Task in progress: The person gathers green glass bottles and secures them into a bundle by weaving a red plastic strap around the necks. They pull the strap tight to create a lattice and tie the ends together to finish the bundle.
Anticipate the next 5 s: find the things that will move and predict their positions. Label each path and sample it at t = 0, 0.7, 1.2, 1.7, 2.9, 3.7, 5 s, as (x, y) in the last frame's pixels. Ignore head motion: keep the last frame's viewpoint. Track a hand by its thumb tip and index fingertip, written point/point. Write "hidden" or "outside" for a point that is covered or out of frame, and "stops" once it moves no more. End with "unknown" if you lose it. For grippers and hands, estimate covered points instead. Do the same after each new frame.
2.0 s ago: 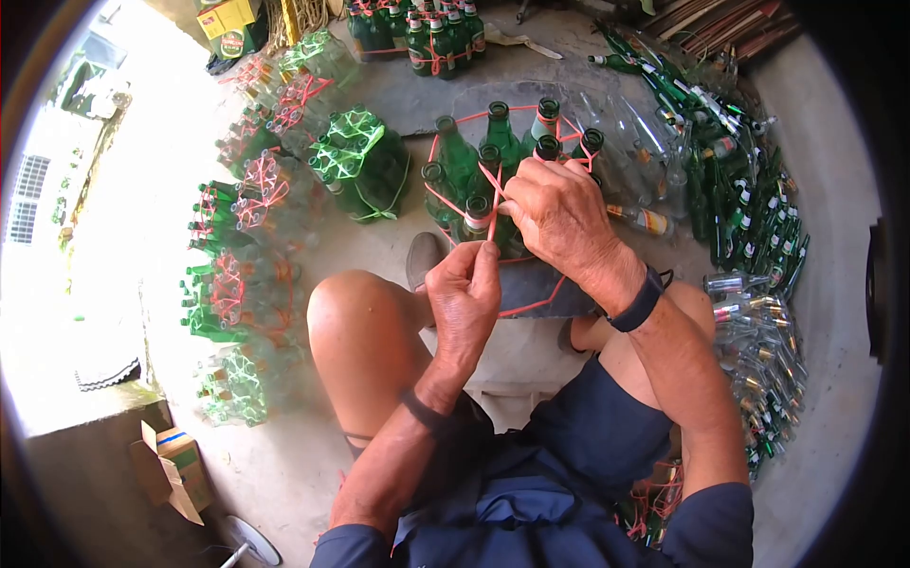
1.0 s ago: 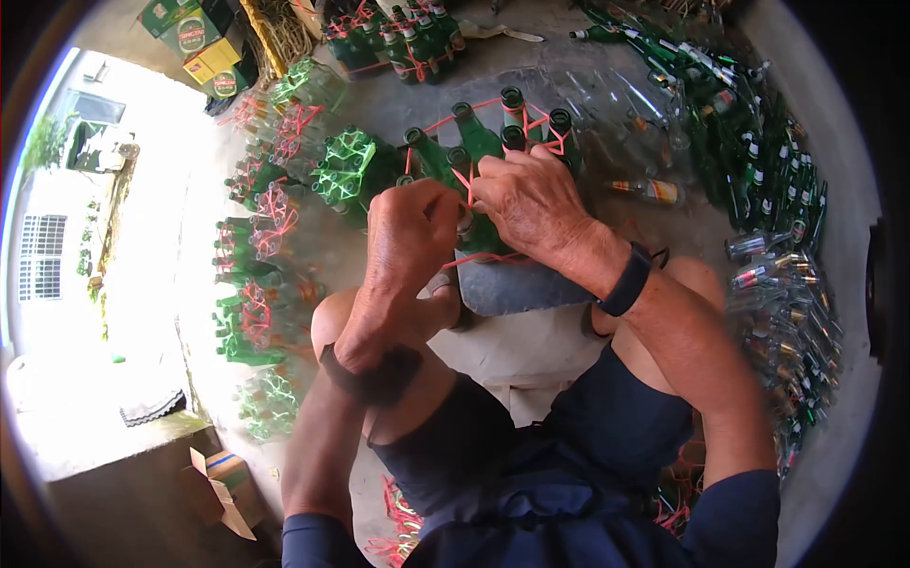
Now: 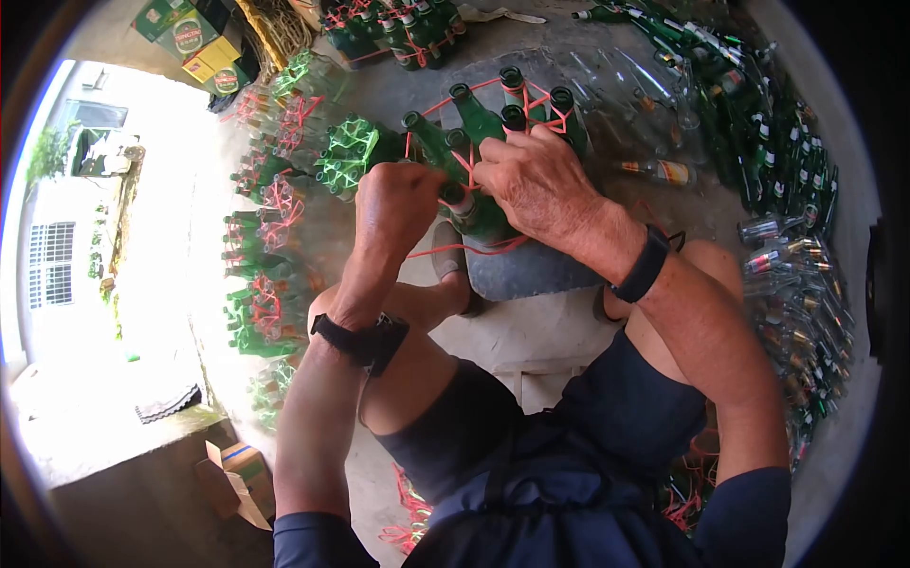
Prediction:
bundle of green glass bottles: (486, 153) (482, 159) (480, 162) (476, 163) (466, 165) (456, 169) (464, 165)
red plastic strap: (469, 173) (470, 175) (472, 176) (470, 178) (445, 193) (448, 193) (455, 177)
left hand: (437, 178)/(435, 180) (440, 195)/(439, 193) (440, 203)/(443, 203) (442, 204)/(450, 210) (446, 192)/(455, 207) (446, 187)/(461, 203) (445, 190)/(463, 197)
right hand: (497, 182)/(493, 187) (492, 182)/(491, 184) (496, 181)/(496, 178) (492, 182)/(493, 179) (470, 169)/(449, 192) (459, 168)/(461, 167) (456, 119)/(460, 113)

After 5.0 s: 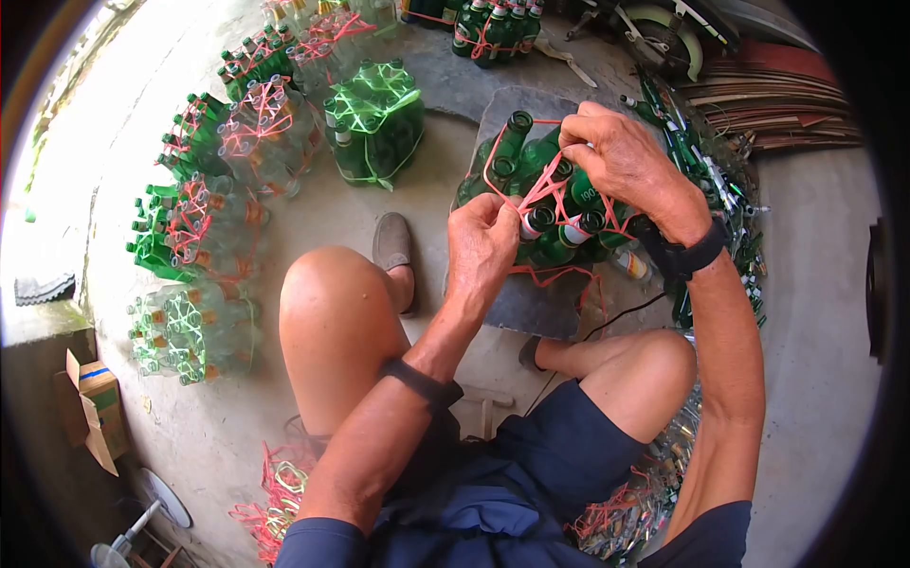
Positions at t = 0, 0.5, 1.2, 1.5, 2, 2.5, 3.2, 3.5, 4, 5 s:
bundle of green glass bottles: (547, 192) (547, 193) (562, 195) (562, 194) (566, 192) (572, 192) (574, 186) (570, 185) stops
red plastic strap: (532, 196) (523, 197) (533, 195) (529, 188) (531, 186) (536, 187) (530, 182) (520, 180) (515, 180) (513, 185)
left hand: (514, 202)/(521, 217) (503, 198)/(501, 213) (494, 199)/(482, 205) (487, 186)/(478, 185) (486, 183)/(478, 184) (490, 177)/(478, 174) (505, 149)/(505, 148) (513, 150)/(509, 152) (510, 147)/(504, 150) (483, 156)/(470, 158)
right hand: (572, 151)/(575, 146) (578, 158)/(568, 157) (570, 227)/(574, 210) (573, 227)/(574, 216) (568, 226)/(578, 223) (577, 227)/(570, 227) (576, 227)/(570, 225) (574, 230)/(569, 227) (578, 226)/(573, 226) (592, 227)/(589, 223)

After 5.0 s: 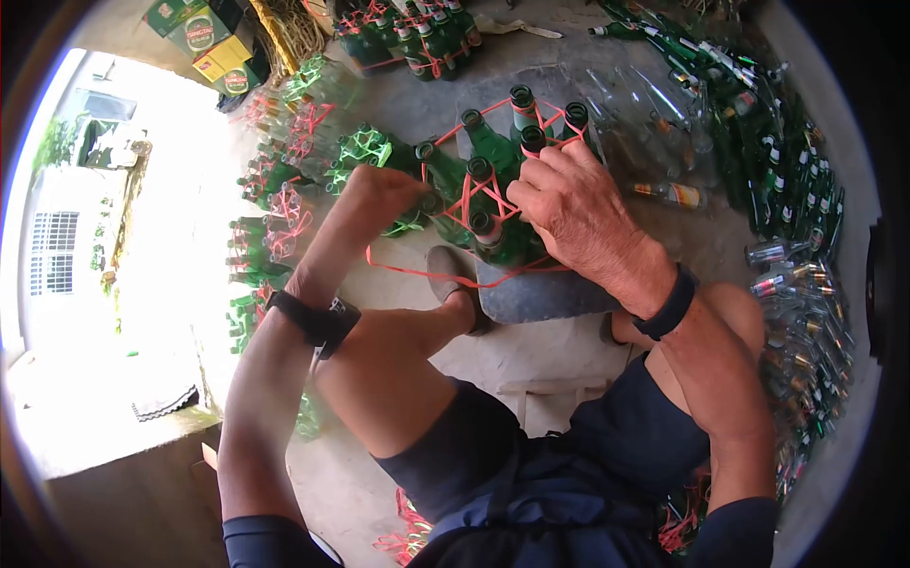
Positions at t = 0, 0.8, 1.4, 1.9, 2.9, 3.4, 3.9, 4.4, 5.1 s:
bundle of green glass bottles: (500, 176) (548, 180) (536, 189) (532, 186) (520, 184) (517, 191) (526, 187) stops
red plastic strap: (466, 196) (568, 227) (560, 249) (542, 244) (538, 243) (541, 243) (562, 238) stops
left hand: (421, 189)/(419, 193) (555, 246)/(561, 254) (550, 259)/(558, 266) (542, 248)/(545, 264) (542, 246)/(543, 269) (542, 245)/(547, 275) (549, 247)/(555, 270) (551, 248)/(564, 254) (550, 247)/(562, 258)
right hand: (538, 201)/(528, 201) (605, 151)/(590, 151) (572, 205)/(549, 205) (563, 250)/(549, 251) (570, 239)/(565, 237) (584, 217)/(567, 217) (602, 198)/(611, 188) (581, 169)/(595, 154) (550, 159)/(554, 152)

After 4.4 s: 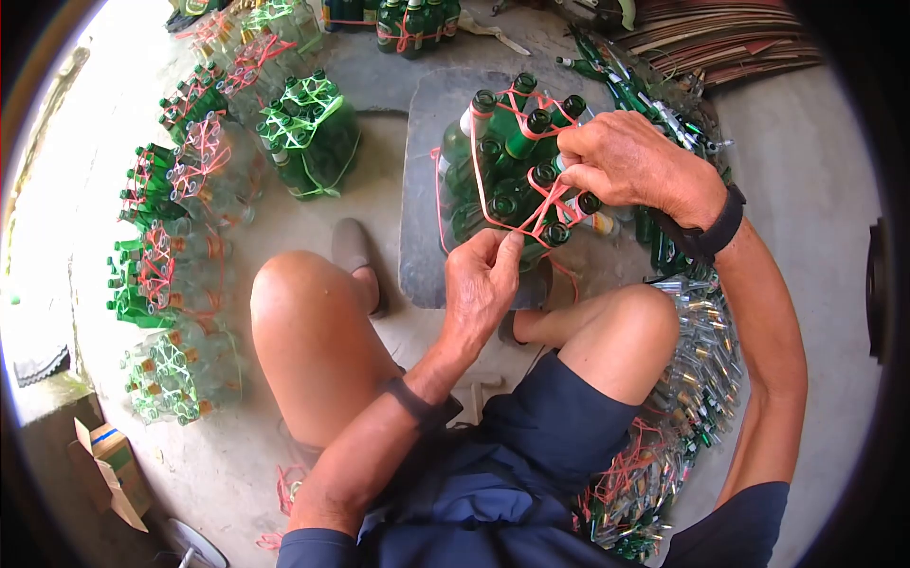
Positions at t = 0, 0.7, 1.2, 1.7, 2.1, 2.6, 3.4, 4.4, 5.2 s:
bundle of green glass bottles: (515, 168) (514, 169) (510, 168) (515, 168) (519, 168) (523, 168) (541, 169) (530, 168) (520, 168)
red plastic strap: (533, 220) (530, 223) (524, 222) (509, 224) (501, 225) (501, 225) (526, 212) (503, 213) (521, 212)
left hand: (513, 235)/(517, 245) (516, 233)/(521, 247) (505, 236)/(516, 252) (491, 237)/(498, 251) (483, 239)/(487, 251) (483, 241)/(482, 250) (506, 191)/(501, 195) (478, 182)/(462, 183) (502, 212)/(494, 217)
right hand: (575, 170)/(589, 163) (542, 154)/(546, 149) (551, 161)/(540, 166) (522, 235)/(549, 179) (523, 228)/(549, 179) (525, 228)/(549, 167) (534, 222)/(553, 192) (547, 235)/(571, 209) (570, 223)/(585, 211)

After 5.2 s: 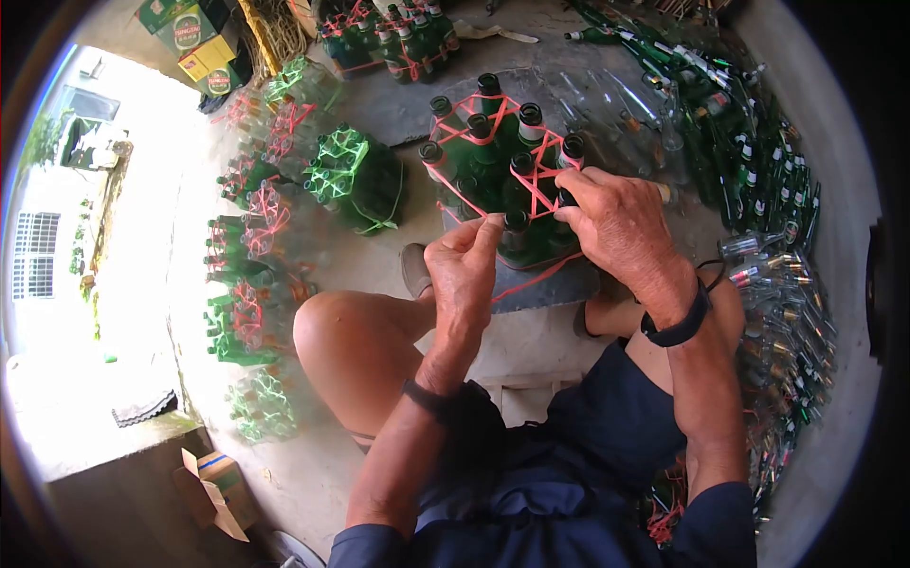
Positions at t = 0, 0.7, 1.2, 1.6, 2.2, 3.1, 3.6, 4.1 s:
bundle of green glass bottles: (500, 170) (491, 177) (487, 178) (485, 178) (480, 180) (472, 174) (476, 172) (480, 170)
left hand: (497, 216)/(499, 221) (504, 237)/(511, 229) (507, 224)/(513, 227) (504, 215)/(511, 229) (502, 218)/(509, 236) (506, 211)/(514, 230) (508, 217)/(515, 223) (513, 210)/(523, 216)
right hand: (564, 209)/(574, 192) (566, 185)/(562, 167) (518, 218)/(508, 216) (526, 223)/(508, 220) (521, 205)/(530, 202) (547, 174)/(554, 162) (547, 157)/(567, 144) (535, 137)/(543, 129)

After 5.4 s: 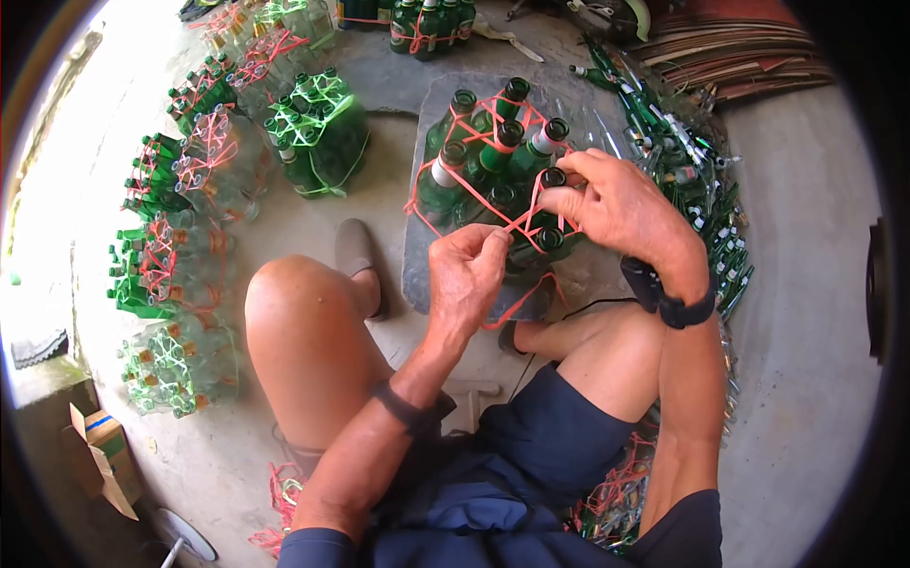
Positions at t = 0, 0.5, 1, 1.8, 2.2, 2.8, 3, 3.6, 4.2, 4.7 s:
bundle of green glass bottles: (502, 176) (506, 178) (518, 178) (531, 178) (523, 180) (515, 179) (515, 180) (516, 180) (513, 179) (503, 173)
red plastic strap: (518, 224) (508, 222) (504, 219) (508, 205) (499, 208) (502, 205) (498, 206) (500, 206) (484, 204) (483, 201)
left hand: (503, 233)/(510, 242) (494, 230)/(500, 236) (487, 228)/(484, 234) (503, 164)/(496, 160) (479, 170)/(475, 170) (472, 181)/(457, 184) (471, 183)/(455, 185) (482, 188)/(481, 184) (465, 206)/(461, 203) (467, 201)/(464, 206)
right hand: (550, 200)/(567, 189) (530, 223)/(562, 181) (531, 224)/(563, 169) (536, 224)/(562, 194) (540, 223)/(561, 199) (535, 222)/(560, 174) (539, 217)/(544, 198) (530, 224)/(535, 205) (529, 226)/(534, 205) (543, 201)/(547, 176)

